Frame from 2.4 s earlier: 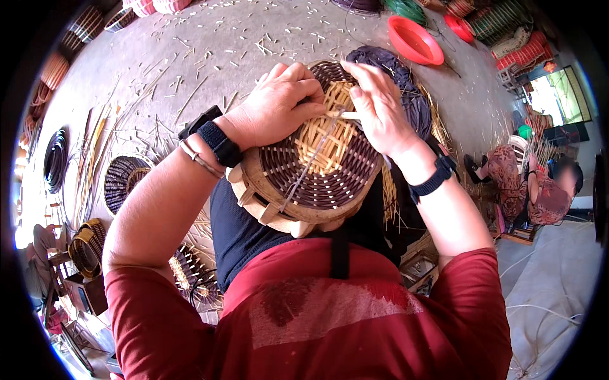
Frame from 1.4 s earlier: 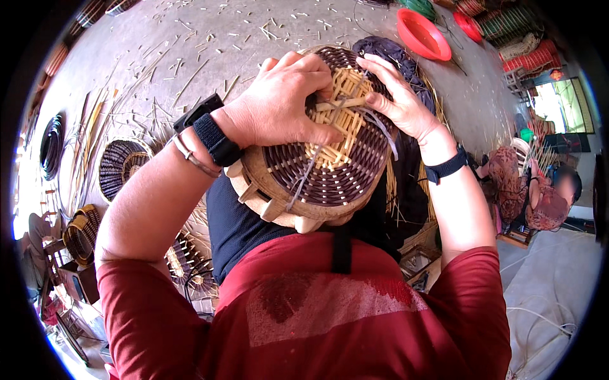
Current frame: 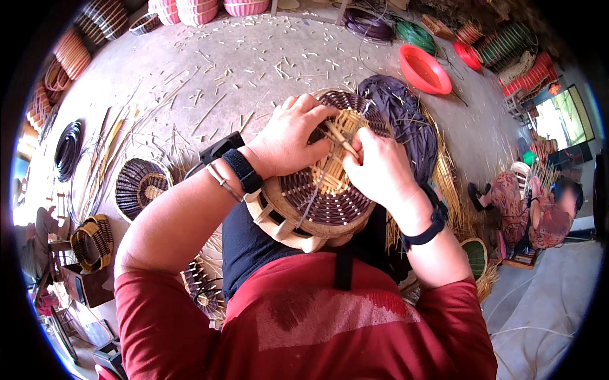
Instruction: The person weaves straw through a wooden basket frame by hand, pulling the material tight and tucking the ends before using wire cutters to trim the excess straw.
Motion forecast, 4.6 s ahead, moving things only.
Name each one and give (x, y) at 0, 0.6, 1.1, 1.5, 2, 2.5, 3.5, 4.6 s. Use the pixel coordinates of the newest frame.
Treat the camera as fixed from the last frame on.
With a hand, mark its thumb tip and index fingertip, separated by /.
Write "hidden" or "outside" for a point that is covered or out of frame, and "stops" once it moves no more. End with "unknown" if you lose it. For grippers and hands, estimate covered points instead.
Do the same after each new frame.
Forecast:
short pale wicker stick: (342, 139) (345, 146) (348, 145) (349, 146) (336, 146) (335, 134) (329, 137) (345, 157)
left hand: (332, 150)/(341, 120) (334, 150)/(339, 135) (337, 154)/(338, 138) (339, 151)/(332, 141) (328, 165)/(328, 147) (317, 146)/(316, 142) (310, 137)/(316, 114) (327, 158)/(340, 140)
right hand: (356, 156)/(365, 150) (358, 171)/(354, 148) (362, 162)/(343, 147) (367, 131)/(363, 104) (335, 120)/(343, 98) (337, 120)/(340, 98) (330, 124)/(356, 97) (349, 179)/(362, 179)

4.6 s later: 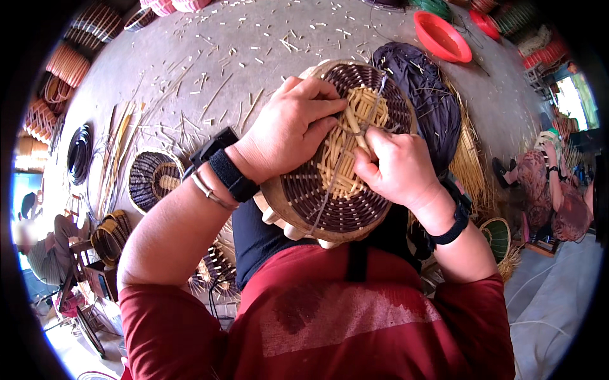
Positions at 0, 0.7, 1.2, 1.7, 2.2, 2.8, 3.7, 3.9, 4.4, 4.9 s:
oval wooden basket frame with woven base: (343, 154) (340, 154) (347, 159) (334, 147) (332, 148) (335, 150) (325, 144) (329, 143) (332, 145) (336, 146)
short pale wicker stick: (358, 131) (359, 131) (373, 142) (345, 122) (340, 132) (350, 140) (339, 119) (342, 120) (350, 122) (346, 125)
left hand: (337, 133)/(351, 113) (337, 128)/(356, 107) (349, 132)/(372, 117) (333, 132)/(341, 97) (324, 138)/(341, 109) (330, 139)/(347, 118) (328, 129)/(327, 109) (333, 130)/(330, 110) (342, 137)/(332, 119) (339, 140)/(331, 122)
right hand: (364, 156)/(379, 155) (364, 156)/(382, 158) (377, 168)/(396, 171) (344, 154)/(371, 149) (344, 162)/(362, 168) (357, 165)/(375, 169) (362, 141)/(347, 115) (363, 143)/(345, 115) (371, 140)/(337, 122) (358, 100)/(343, 75)

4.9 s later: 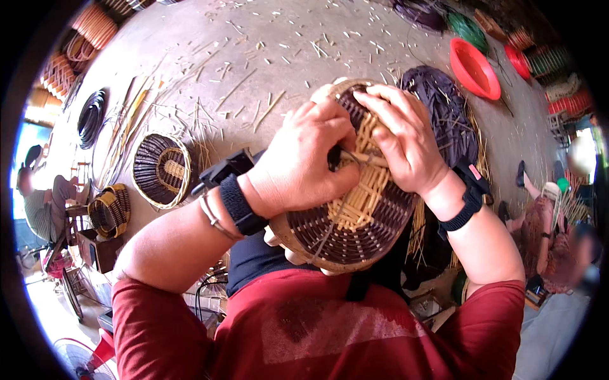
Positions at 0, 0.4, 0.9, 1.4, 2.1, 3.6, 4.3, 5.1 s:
short pale wicker stick: (364, 159) (360, 148) (354, 145) (357, 148) (363, 147) (358, 145) (354, 146) (342, 135)
left hand: (353, 172)/(349, 151) (346, 169)/(347, 146) (336, 166)/(334, 143) (340, 175)/(337, 158) (348, 184)/(338, 165) (342, 188)/(339, 168) (342, 178)/(333, 165) (339, 183)/(333, 168)
right hand: (382, 138)/(372, 102) (373, 99)/(380, 97) (361, 113)/(369, 84) (369, 94)/(377, 91) (390, 143)/(391, 91) (373, 136)/(401, 90) (371, 137)/(396, 90) (348, 121)/(387, 85)

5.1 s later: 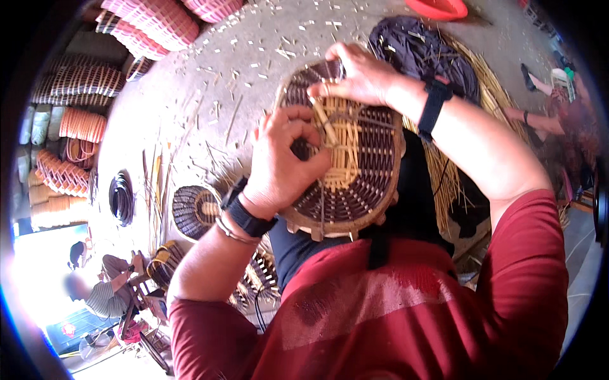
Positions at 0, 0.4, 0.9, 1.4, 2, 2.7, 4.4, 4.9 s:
oval wooden basket frame with woven base: (338, 150) (332, 147) (336, 138) (341, 172) (342, 158) (335, 166) (333, 157) (334, 163)
short pale wicker stick: (324, 122) (326, 117) (336, 142) (364, 158) (362, 128) (360, 132) (353, 123) (343, 133)
left hand: (331, 162)/(321, 152) (287, 131)/(283, 123) (258, 163)/(269, 164) (264, 111)/(284, 111) (279, 153)/(276, 124) (313, 204)/(294, 150) (269, 158)/(276, 145) (293, 229)/(253, 150)
right hand: (318, 109)/(341, 61) (327, 103)/(344, 54) (456, 50)/(413, 41) (448, 161)/(445, 120) (438, 129)/(436, 104) (353, 232)/(356, 173) (340, 92)/(343, 49) (409, 100)/(397, 91)

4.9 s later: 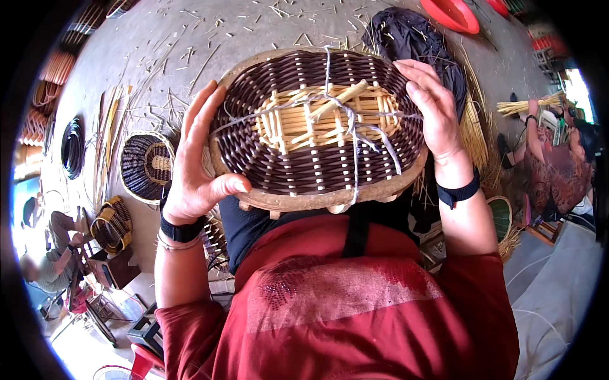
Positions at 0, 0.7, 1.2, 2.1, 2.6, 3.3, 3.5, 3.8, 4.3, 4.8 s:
oval wooden basket frame with woven base: (319, 131) (314, 135) (312, 135) (318, 131) (316, 134) (319, 123) (308, 121) (312, 129) (334, 144) (343, 138)
short pale wicker stick: (338, 101) (354, 115) (359, 119) (356, 116) (360, 100) (342, 92) (306, 103) (303, 123) (341, 132) (339, 134)
left hand: (258, 200)/(225, 98) (281, 202)/(236, 138) (251, 192)/(233, 136) (249, 167)/(260, 122) (243, 137)/(277, 125) (241, 167)/(258, 154) (214, 191)/(241, 168) (215, 206)/(238, 178) (217, 183)/(232, 169) (208, 183)/(223, 158)
right hand: (417, 88)/(404, 74) (429, 105)/(415, 81) (429, 113)/(421, 83) (427, 110)/(427, 77) (287, 217)/(293, 145) (291, 219)/(285, 154) (406, 161)/(440, 106) (433, 146)/(448, 105) (405, 109)/(400, 85) (458, 122)/(451, 80)

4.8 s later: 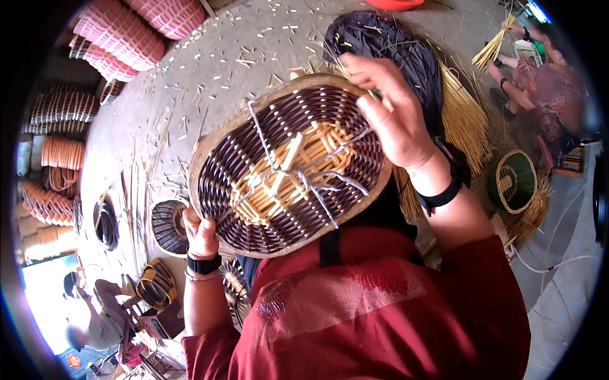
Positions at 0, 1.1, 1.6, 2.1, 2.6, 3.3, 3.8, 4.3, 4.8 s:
oval wooden basket frame with woven base: (290, 166) (295, 151) (296, 151) (305, 146) (310, 155) (311, 154) (301, 161) (299, 167) (293, 167)
dark-handled wire cutters: hidden hidden hidden hidden (480, 259) (474, 255) (476, 268) (505, 232) (404, 234)
left hand: (210, 230)/(221, 209) (332, 145)/(339, 105) (334, 156)/(340, 115) (329, 137)/(337, 113) (287, 132)/(300, 105) (291, 131)/(306, 103) (331, 128)/(333, 100) (341, 138)/(341, 106) (336, 129)/(334, 100)
right hand: (372, 108)/(357, 73) (361, 136)/(362, 123) (370, 148)/(366, 133) (419, 129)/(418, 112) (426, 252)/(428, 246) (461, 278)/(459, 281) (485, 277)/(483, 278) (512, 242)/(510, 240) (410, 242)/(406, 222)

